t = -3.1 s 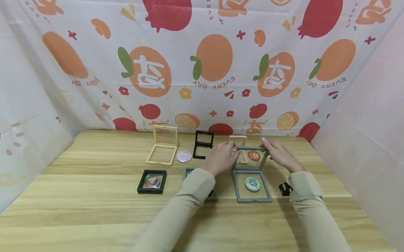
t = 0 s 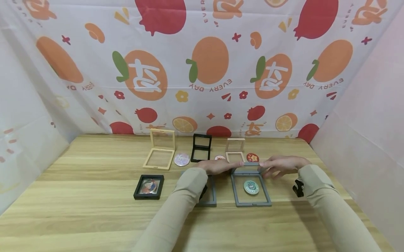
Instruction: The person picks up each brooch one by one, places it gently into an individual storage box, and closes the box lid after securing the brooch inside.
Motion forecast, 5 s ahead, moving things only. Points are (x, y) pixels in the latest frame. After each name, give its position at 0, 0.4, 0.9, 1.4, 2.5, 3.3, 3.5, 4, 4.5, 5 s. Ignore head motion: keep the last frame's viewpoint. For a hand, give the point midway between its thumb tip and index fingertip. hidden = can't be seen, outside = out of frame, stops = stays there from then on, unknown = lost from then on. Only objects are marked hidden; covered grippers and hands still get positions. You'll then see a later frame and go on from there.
left hand: (227, 163) (226, 166) (227, 172) (228, 175) (229, 179) (228, 185) (228, 186) (226, 192) (227, 194) (226, 199)
right hand: (249, 169) (249, 173) (248, 176) (248, 178) (248, 182) (248, 186) (247, 187) (247, 189) stops

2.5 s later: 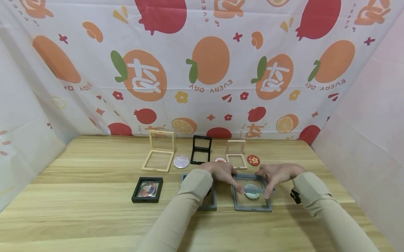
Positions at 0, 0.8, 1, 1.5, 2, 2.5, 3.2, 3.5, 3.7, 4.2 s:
left hand: (230, 182) (229, 187) (228, 189) (227, 195) (228, 197) (227, 202) stops
right hand: (249, 185) (249, 188) (248, 189) stops

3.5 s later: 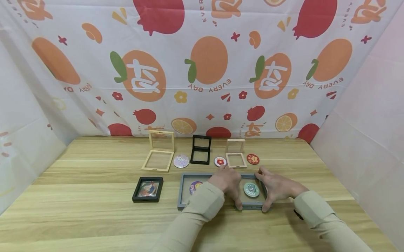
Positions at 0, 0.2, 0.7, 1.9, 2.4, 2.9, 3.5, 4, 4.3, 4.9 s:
left hand: (226, 201) (227, 202) (227, 200) (226, 200) (227, 200) (226, 200) (230, 195) (220, 179) (203, 171) (185, 168)
right hand: (247, 192) (247, 192) (246, 190) (245, 190) (245, 190) (245, 190) (245, 191) (237, 173) (229, 166) (215, 161)

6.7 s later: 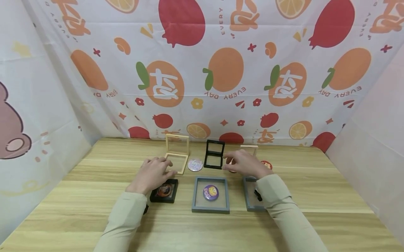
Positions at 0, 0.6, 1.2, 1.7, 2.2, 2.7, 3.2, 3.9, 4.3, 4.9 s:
pale lilac round brooch: (195, 165) (195, 165) (195, 165) (195, 165) (195, 165) (195, 165) (193, 166) (192, 166) (191, 166) (187, 165)
left hand: (163, 171) (157, 175) (157, 177) stops
right hand: (212, 164) (205, 163) (196, 166) (191, 168) (188, 167) (185, 166) (184, 169) (183, 170) (183, 170) (178, 167)

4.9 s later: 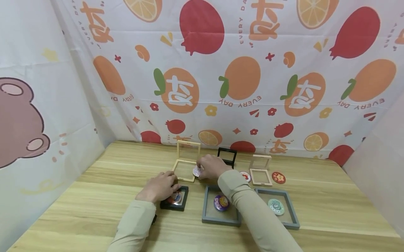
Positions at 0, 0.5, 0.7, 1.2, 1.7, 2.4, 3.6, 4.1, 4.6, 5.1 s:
pale lilac round brooch: (198, 172) (197, 173) (196, 172) (193, 172) (192, 172) (187, 172) (184, 172) stops
left hand: (168, 185) (166, 184) (166, 185) (166, 185) (166, 185) (166, 186) (165, 185) (162, 164) (165, 159) (167, 150)
right hand: (189, 173) (187, 175) (186, 174) (184, 174) (183, 175) (178, 174) (179, 170) (185, 158) (187, 153) (188, 149)

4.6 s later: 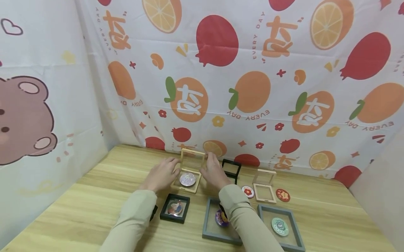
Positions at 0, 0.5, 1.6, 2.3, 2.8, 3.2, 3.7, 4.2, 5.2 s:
cream yellow hinged display box: (190, 172) (190, 171) (189, 174) (187, 177) stops
left hand: (169, 166) (173, 157) (176, 154) (173, 163) (174, 164) (174, 168) (174, 171) (174, 178) (175, 175)
right hand: (192, 161) (193, 157) (187, 165) (184, 168) (184, 170) (186, 172) (186, 173) (186, 181) (186, 184)

